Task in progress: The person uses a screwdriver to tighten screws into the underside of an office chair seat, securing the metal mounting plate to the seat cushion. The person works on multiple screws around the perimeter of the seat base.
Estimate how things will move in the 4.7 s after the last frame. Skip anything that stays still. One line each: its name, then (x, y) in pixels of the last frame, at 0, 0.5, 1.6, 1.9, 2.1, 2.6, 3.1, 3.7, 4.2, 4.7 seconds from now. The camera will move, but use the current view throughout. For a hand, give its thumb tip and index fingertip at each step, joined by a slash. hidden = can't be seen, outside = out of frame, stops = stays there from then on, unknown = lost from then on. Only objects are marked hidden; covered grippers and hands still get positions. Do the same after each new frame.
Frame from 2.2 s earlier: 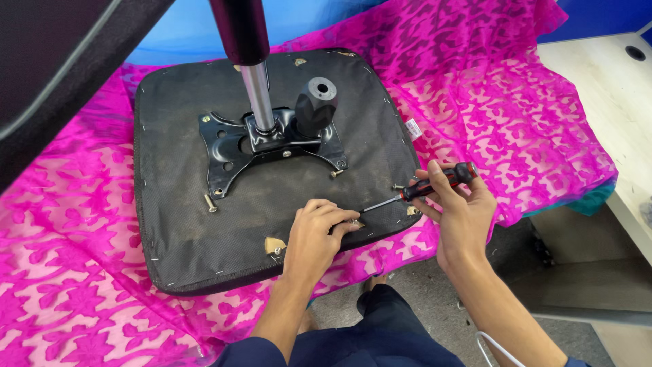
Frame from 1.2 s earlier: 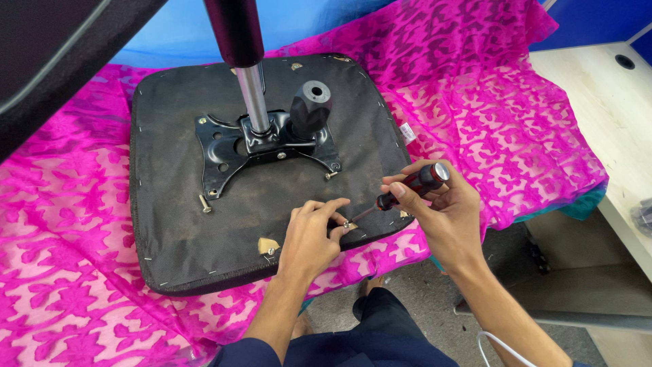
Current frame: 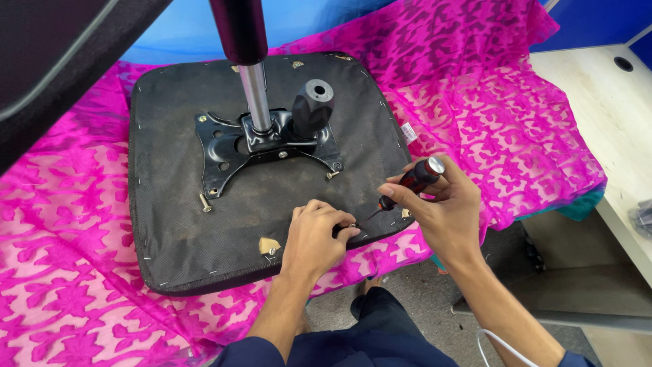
black and red screwdriver: (404, 188) (401, 187) (377, 188) (375, 177) (365, 180) (378, 195) (370, 173) (395, 193) (391, 195) (379, 183)
left hand: (358, 232)/(352, 224) (355, 229)/(351, 222) (358, 232)/(350, 225) (357, 228)/(350, 222) (359, 232)/(349, 226) (361, 234)/(348, 225) (401, 158)/(391, 146) (425, 188)/(429, 159) (417, 177)/(411, 190) (402, 158)/(393, 174)
right hand: (387, 188)/(404, 175) (383, 190)/(403, 176) (347, 177)/(373, 172) (355, 172)/(368, 157) (348, 177)/(350, 169) (340, 187)/(366, 190) (359, 186)/(355, 174) (368, 227)/(362, 211) (360, 226)/(351, 219) (362, 224)/(359, 208)

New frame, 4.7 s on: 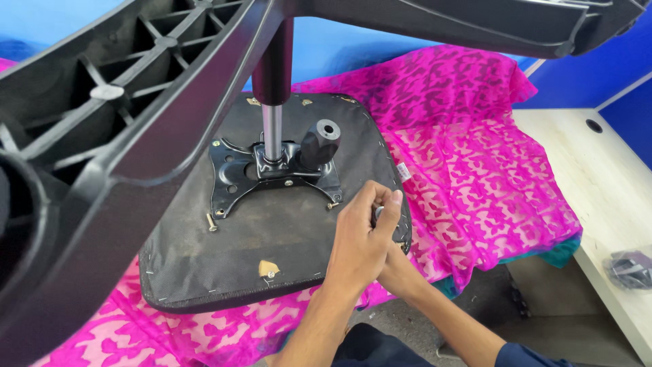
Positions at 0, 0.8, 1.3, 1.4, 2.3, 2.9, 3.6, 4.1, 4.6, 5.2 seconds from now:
black and red screwdriver: (377, 216) (363, 200) (373, 201) (372, 205) (373, 212) (352, 208) (367, 229) (378, 221) (382, 213) (400, 209)
left hand: (398, 195)/(390, 209) (385, 170)/(370, 213) (403, 187)/(382, 199) (404, 189)/(391, 200) (408, 209)/(380, 204) (369, 189)/(362, 189) (346, 194)/(362, 200) (364, 179)/(374, 187) (401, 179)/(394, 217) (392, 181)/(403, 211)
right hand: (360, 254)/(357, 238) (349, 254)/(350, 247) (346, 264)/(353, 258) (344, 261)/(346, 252) (343, 253)/(347, 237) (347, 262)/(348, 255) (343, 268)/(350, 260) (347, 266)/(352, 260) (352, 258)/(357, 254) (353, 260)/(358, 258)

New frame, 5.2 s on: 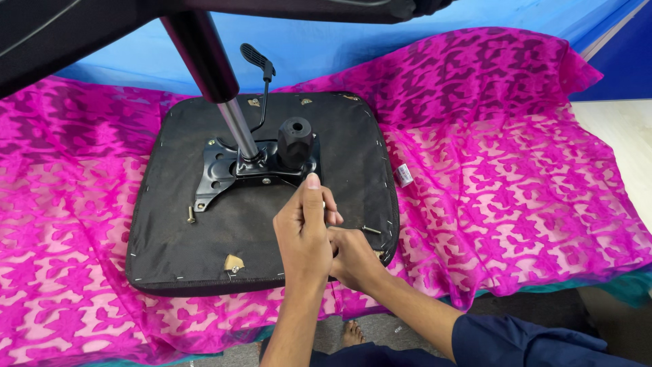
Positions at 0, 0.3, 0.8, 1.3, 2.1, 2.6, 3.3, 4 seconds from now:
black and red screwdriver: (325, 209) (322, 217) (315, 215) (311, 219) (312, 216) (302, 214) (305, 232) (300, 219)
left hand: (313, 179)/(332, 211) (344, 191)/(338, 209) (334, 199)/(336, 199) (332, 195)/(333, 232) (297, 177)/(322, 214) (326, 195)/(322, 201) (300, 192)/(310, 235) (286, 173)/(313, 214)
right hand: (323, 259)/(329, 258) (324, 253)/(324, 246) (321, 253)/(322, 248) (322, 260)/(327, 259) (318, 261)/(327, 258) (313, 262)/(324, 258) (310, 268)/(318, 253) (310, 274)/(322, 260)

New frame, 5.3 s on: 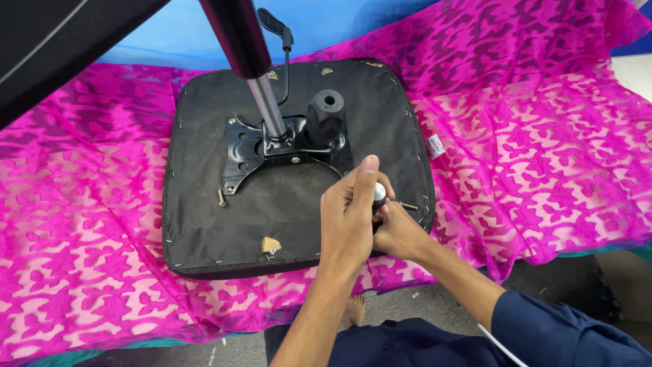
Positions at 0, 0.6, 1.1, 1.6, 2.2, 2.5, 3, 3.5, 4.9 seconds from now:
black and red screwdriver: (377, 201) (343, 177) (355, 178) (368, 170) (340, 170) (357, 176) (366, 187) (336, 173) (353, 181)
left hand: (369, 162)/(387, 202) (368, 151)/(369, 169) (376, 148)/(374, 188) (398, 146)/(402, 160) (360, 141)/(365, 167) (385, 153)/(370, 168) (393, 156)/(376, 199) (357, 141)/(357, 177) (382, 148)/(383, 183)
right hand: (362, 237)/(363, 226) (359, 238)/(360, 235) (351, 232)/(359, 227) (346, 231)/(351, 200) (357, 238)/(362, 236) (350, 234)/(350, 206) (348, 230)/(355, 204) (354, 246)/(358, 238) (352, 232)/(355, 208)

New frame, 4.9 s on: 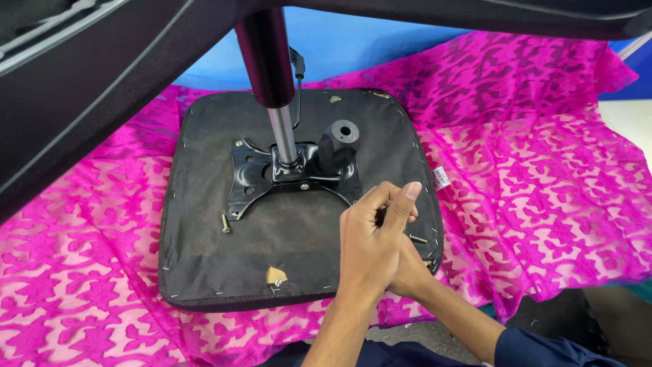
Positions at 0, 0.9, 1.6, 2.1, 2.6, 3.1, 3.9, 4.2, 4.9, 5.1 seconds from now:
black and red screwdriver: (381, 216) (361, 209) (378, 202) (369, 210) (361, 201) (343, 208) (371, 203) (374, 217) (395, 222) (376, 224)
left hand: (416, 186)/(409, 218) (379, 176)/(396, 192) (396, 181)/(403, 200) (391, 178)/(397, 214) (380, 185)/(386, 189) (359, 180)/(367, 212) (359, 178)/(383, 201) (396, 187)/(392, 216) (387, 182)/(403, 228) (402, 187)/(389, 245)
right hand: (361, 261)/(363, 235) (362, 264)/(369, 260) (359, 265)/(362, 246) (362, 264)/(370, 261) (368, 265)/(367, 262) (361, 273)/(360, 259) (358, 264)/(364, 256) (358, 262)/(362, 246) (344, 277)/(358, 250) (352, 256)/(362, 234)

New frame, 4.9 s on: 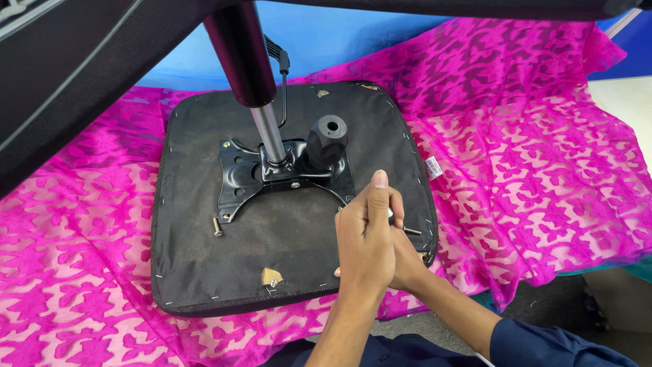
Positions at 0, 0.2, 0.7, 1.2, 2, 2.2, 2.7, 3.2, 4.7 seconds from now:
black and red screwdriver: (389, 216) (370, 220) (379, 224) (368, 218) (360, 217) (365, 215) (361, 220) (369, 218) (367, 214)
left hand: (379, 177)/(397, 222) (394, 180)/(384, 240) (376, 178)/(390, 230) (403, 191)/(391, 219) (396, 206)/(383, 203) (391, 204)/(380, 188) (391, 207)/(379, 207) (371, 194)/(381, 192) (364, 183)/(365, 161)
right hand: (342, 273)/(355, 245) (349, 251)/(359, 229) (355, 260)/(367, 210) (356, 245)/(364, 225) (356, 248)/(357, 237) (357, 251)/(359, 243) (357, 250)/(361, 243) (349, 265)/(362, 255) (351, 270)/(356, 256)

